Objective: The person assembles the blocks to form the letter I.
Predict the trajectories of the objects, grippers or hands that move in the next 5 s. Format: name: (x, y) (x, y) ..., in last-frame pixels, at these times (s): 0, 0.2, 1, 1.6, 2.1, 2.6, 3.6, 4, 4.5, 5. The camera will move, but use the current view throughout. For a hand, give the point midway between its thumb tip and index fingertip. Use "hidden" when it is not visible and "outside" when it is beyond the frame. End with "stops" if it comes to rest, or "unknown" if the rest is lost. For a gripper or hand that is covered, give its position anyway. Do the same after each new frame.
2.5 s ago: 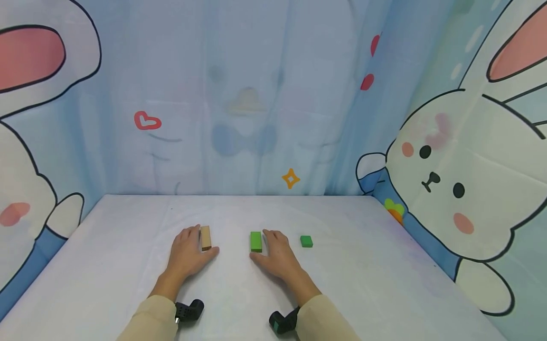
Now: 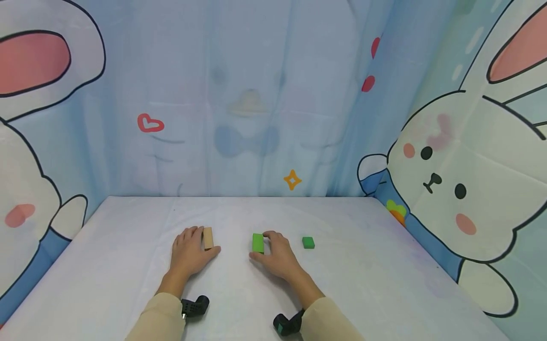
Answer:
light green rectangular block: (258, 243) (259, 244) (260, 245) (258, 247) (257, 249) (256, 252) (256, 261) (256, 264) (256, 267) (255, 271)
right hand: (273, 241) (274, 242) (275, 243) (273, 246) (272, 248) (271, 251) (271, 259) (271, 261) (271, 265) (270, 269)

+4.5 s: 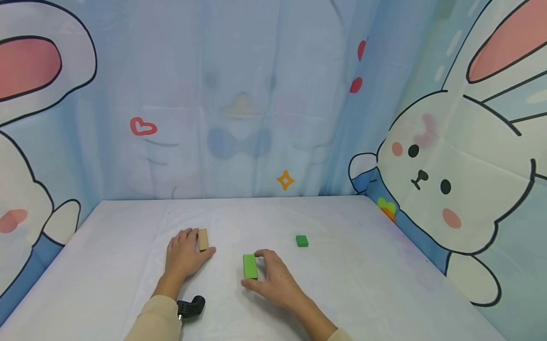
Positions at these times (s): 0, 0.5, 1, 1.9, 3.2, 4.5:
light green rectangular block: (250, 266) (250, 270) (250, 274) (251, 283) stops
right hand: (265, 264) (264, 268) (263, 271) (265, 281) (269, 285) (266, 290)

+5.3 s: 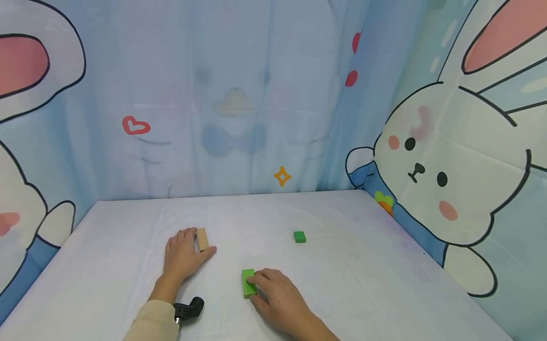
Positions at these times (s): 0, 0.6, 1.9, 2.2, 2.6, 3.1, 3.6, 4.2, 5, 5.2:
natural wood rectangular block: (203, 240) (206, 240) (221, 243) (226, 244) (230, 245) (234, 245) (241, 247) (245, 252) stops
left hand: (221, 237) (225, 236) (241, 240) (245, 240) (249, 242) (254, 241) (260, 244) (265, 249) stops

